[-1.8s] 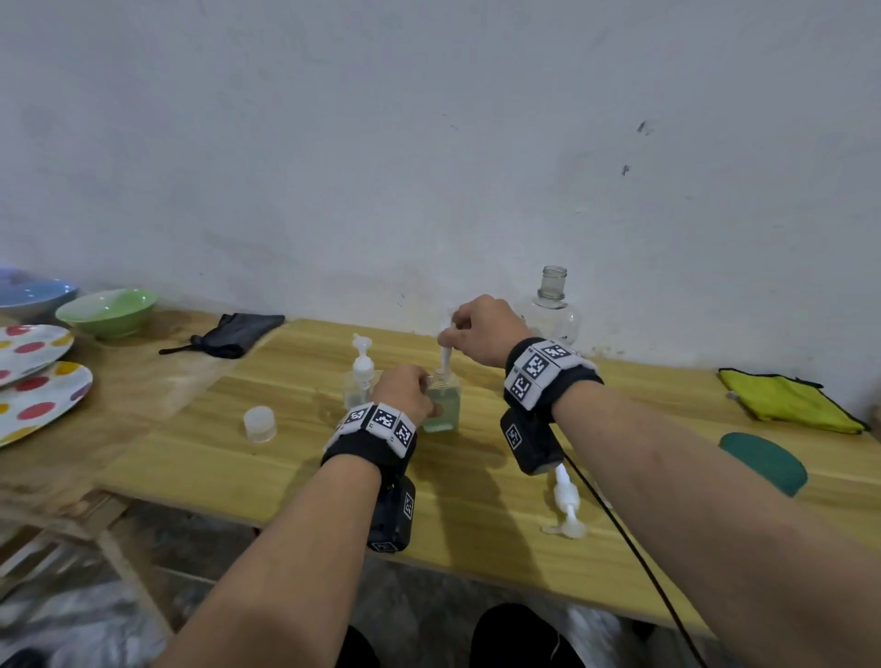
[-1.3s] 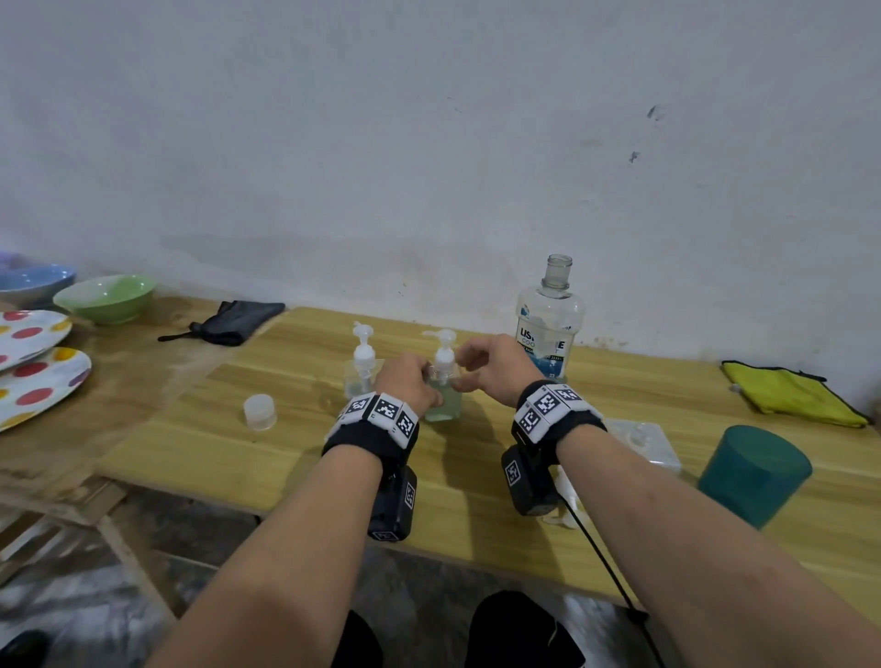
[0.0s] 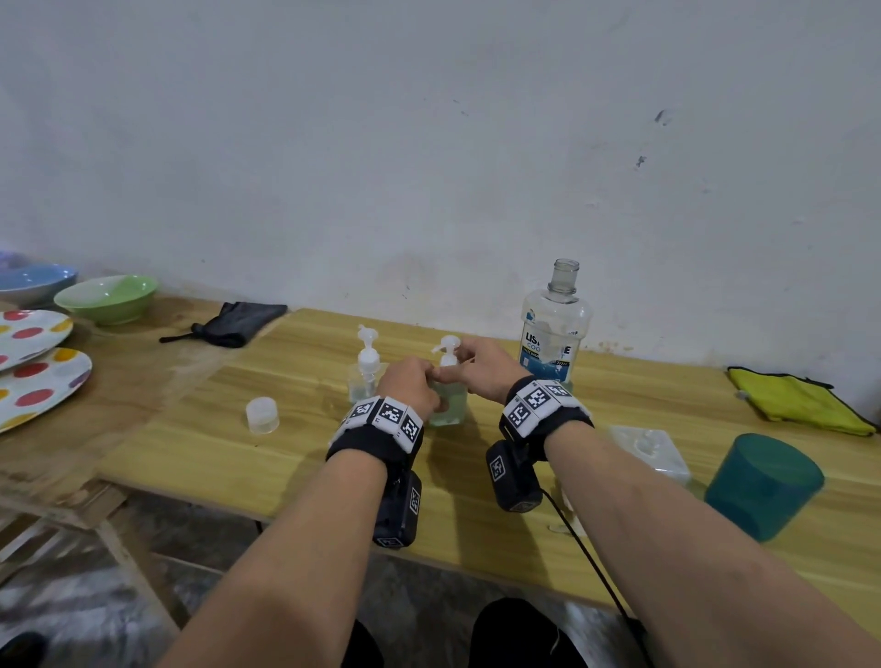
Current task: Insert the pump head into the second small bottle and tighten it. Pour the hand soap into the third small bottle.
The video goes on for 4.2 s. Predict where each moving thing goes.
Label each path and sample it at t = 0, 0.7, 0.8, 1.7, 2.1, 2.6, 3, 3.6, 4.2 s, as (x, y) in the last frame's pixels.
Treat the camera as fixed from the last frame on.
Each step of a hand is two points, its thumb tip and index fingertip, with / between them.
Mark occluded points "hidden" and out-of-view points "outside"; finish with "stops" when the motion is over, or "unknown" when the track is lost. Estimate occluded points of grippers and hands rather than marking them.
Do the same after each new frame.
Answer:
white pump head: (449, 351) (451, 363) (451, 361) (463, 338) (465, 345) (464, 351) (458, 352) stops
large clear bottle with blue label: (555, 331) (555, 331) (555, 331) (555, 331) (555, 331) (555, 331) (555, 331) (571, 336) (731, 302)
left hand: (445, 407)/(441, 393) (449, 410)/(438, 393) (451, 411)/(437, 393) (446, 393)/(451, 381) (452, 400)/(452, 388) (464, 415)/(455, 386) (453, 411)/(444, 385) (448, 401)/(436, 375) (643, 460)/(604, 371)
right hand: (430, 370)/(441, 364) (444, 349)/(449, 341) (435, 347)/(459, 345) (448, 364)/(461, 310) (449, 369)/(461, 319) (454, 366)/(461, 372) (482, 372)/(480, 348) (538, 354)/(556, 346) (644, 301)/(677, 294)

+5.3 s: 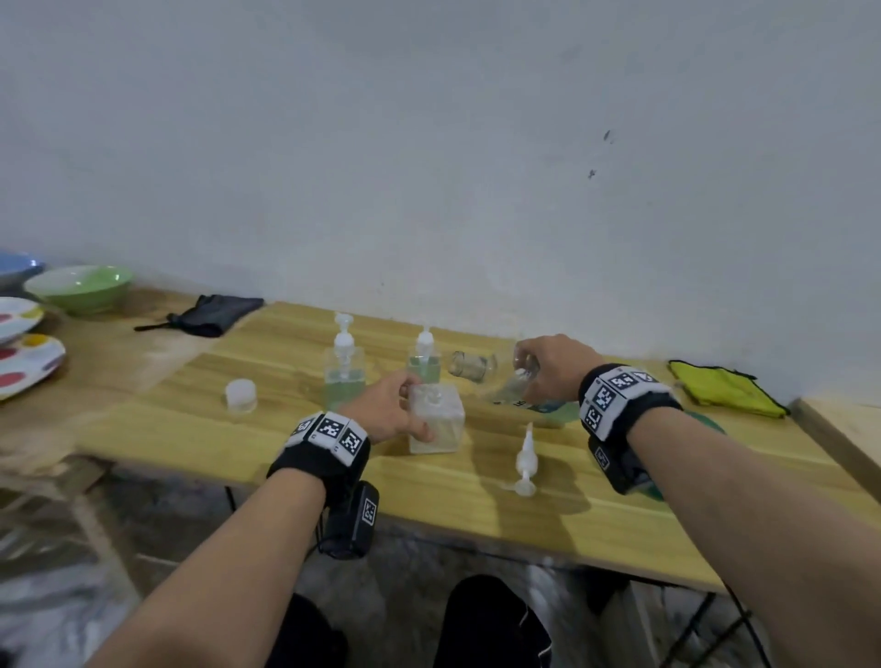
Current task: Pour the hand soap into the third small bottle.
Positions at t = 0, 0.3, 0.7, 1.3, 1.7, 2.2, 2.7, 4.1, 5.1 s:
large clear bottle with blue label: (520, 381) (514, 388) (508, 385) (502, 382) (500, 377) (499, 371) (499, 367) stops
right hand: (521, 396)/(519, 370) (524, 401)/(518, 378) (521, 399)/(516, 375) (522, 393)/(516, 371) (516, 381)/(516, 360) (520, 370)/(514, 348) (522, 364)/(514, 345) (520, 353)/(511, 340) (520, 355)/(511, 341)

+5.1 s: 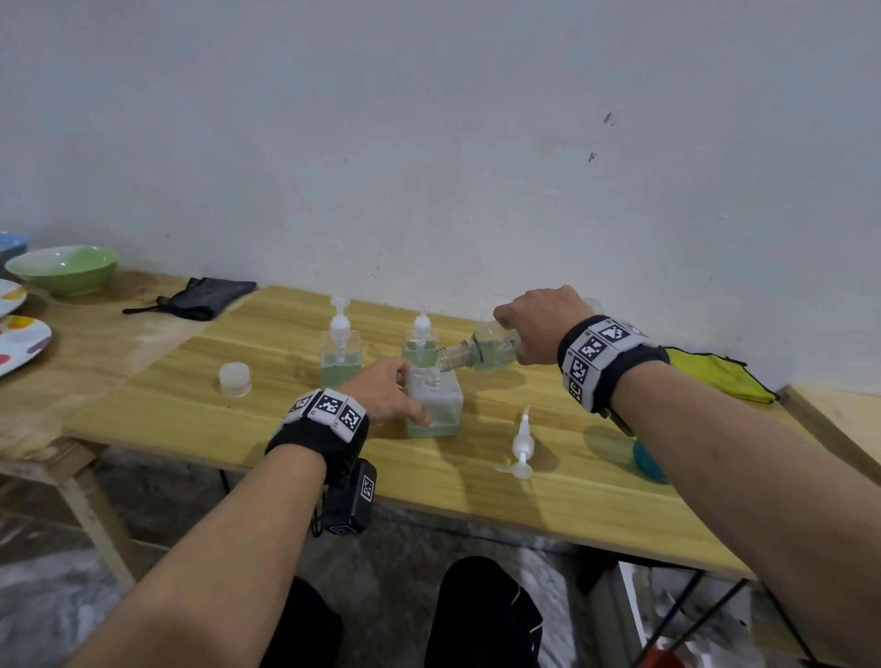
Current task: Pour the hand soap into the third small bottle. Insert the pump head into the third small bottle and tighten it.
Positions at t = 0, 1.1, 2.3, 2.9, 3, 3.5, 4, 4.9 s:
white pump head: (523, 448) (523, 448) (440, 339) (437, 360) stops
large clear bottle with blue label: (497, 346) (579, 350) (581, 342) stops
right hand: (518, 339)/(509, 326) (571, 347)/(635, 300) (428, 335)/(447, 344) (427, 387)/(439, 364) (426, 387)/(442, 370) (427, 386)/(445, 366) (422, 377)/(435, 366) (411, 345)/(452, 351)

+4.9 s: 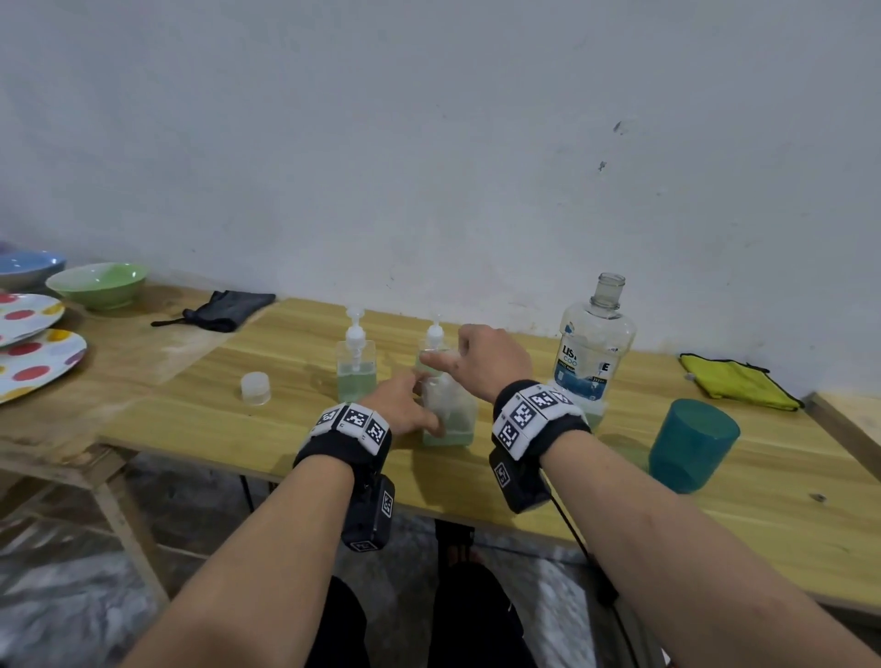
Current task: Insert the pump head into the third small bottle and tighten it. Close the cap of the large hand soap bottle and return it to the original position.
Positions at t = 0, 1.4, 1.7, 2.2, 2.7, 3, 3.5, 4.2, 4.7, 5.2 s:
small square clear bottle: (449, 415) (493, 389) (489, 388) (511, 376) (512, 373) (516, 367) stops
white pump head: (446, 375) (501, 343) (500, 343) (515, 342) (509, 341) (513, 338) stops
large clear bottle with blue label: (592, 353) (592, 353) (592, 353) (592, 353) (595, 349) (588, 349) (483, 365) (410, 369) stops
translucent white screw cap: (255, 387) (255, 387) (255, 387) (255, 387) (255, 387) (255, 387) (270, 376) (294, 360) (413, 284) (414, 292)
left hand: (446, 436)/(435, 382) (491, 384)/(477, 372) (504, 394)/(485, 367) (524, 385)/(488, 343) (515, 384)/(484, 344) (516, 379)/(489, 339) (374, 368)/(376, 375) (301, 367)/(297, 350) (424, 281)/(428, 262) (429, 287)/(447, 268)
right hand: (423, 354)/(464, 359) (479, 362)/(496, 319) (490, 349)/(507, 368) (589, 324)/(636, 299) (581, 363)/(602, 349) (575, 368)/(586, 353) (482, 389)/(483, 362) (414, 397)/(409, 367) (412, 396)/(408, 369) (409, 399)/(401, 369)

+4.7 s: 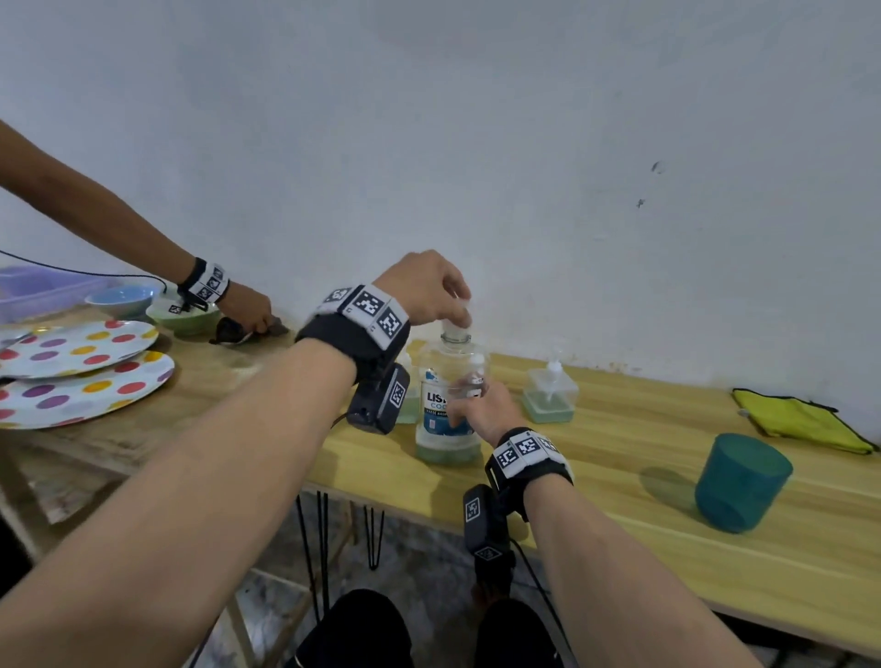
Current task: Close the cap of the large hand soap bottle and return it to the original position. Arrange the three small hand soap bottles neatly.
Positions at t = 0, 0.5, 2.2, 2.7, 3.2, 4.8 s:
large clear bottle with blue label: (450, 394) (452, 395) hidden hidden hidden (522, 317)
translucent white screw cap: (456, 315) (456, 322) hidden hidden hidden (529, 270)
left hand: (465, 312)/(470, 295) (470, 318)/(487, 301) unknown

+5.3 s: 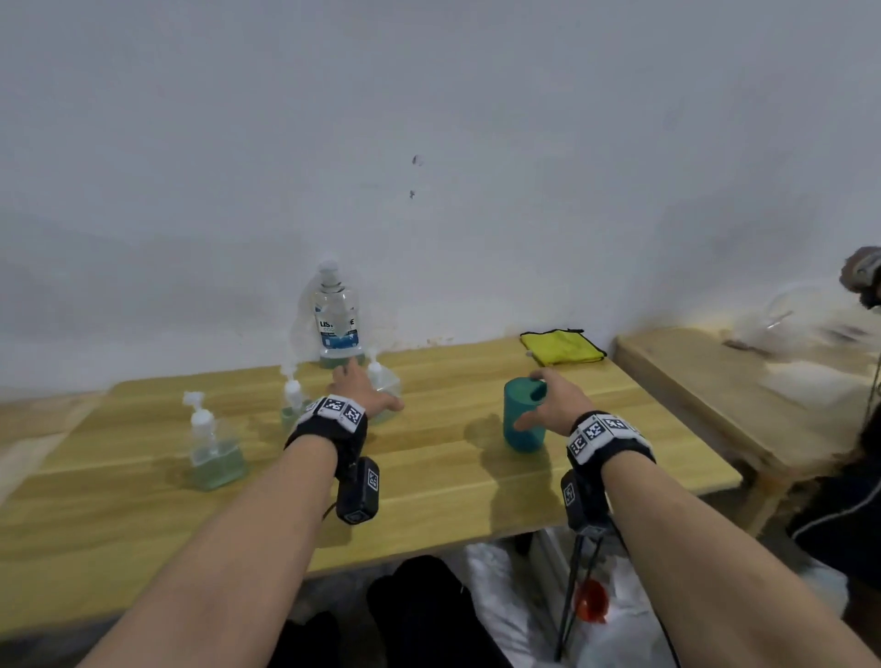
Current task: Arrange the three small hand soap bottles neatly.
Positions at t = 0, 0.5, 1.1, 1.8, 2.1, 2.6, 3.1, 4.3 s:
small narrow clear bottle: (295, 416) (295, 416) (295, 416) (295, 416) (295, 416) (295, 416) (299, 419) (432, 339)
white pump head: (290, 381) (290, 381) (290, 381) (290, 381) (290, 381) (290, 381) (292, 381) (431, 312)
small square clear bottle: (383, 391) (437, 348) (483, 344) (487, 336) (480, 338) (480, 338) (480, 338) hidden
white pump head: (373, 365) (427, 324) (479, 324) (482, 317) (480, 317) (480, 317) (480, 317) hidden
teal plastic cup: (523, 415) (513, 321) stops
small rectangular pump bottle: (213, 452) (213, 452) (213, 452) (213, 452) (213, 452) (213, 452) (215, 447) (400, 341)
left hand: (405, 408)/(356, 362) (445, 357)/(429, 341) (487, 349)/(473, 324) (484, 339)/(471, 308) (480, 326)/(463, 289) (275, 431)/(270, 426) (220, 458)/(197, 420) (407, 342)/(399, 328)
right hand: (513, 426)/(532, 378) (505, 330)/(520, 300) (507, 333)/(516, 306) (517, 331)/(533, 290) (494, 346)/(514, 297) (334, 427)/(346, 360) (299, 426)/(295, 386) (436, 333)/(440, 324)

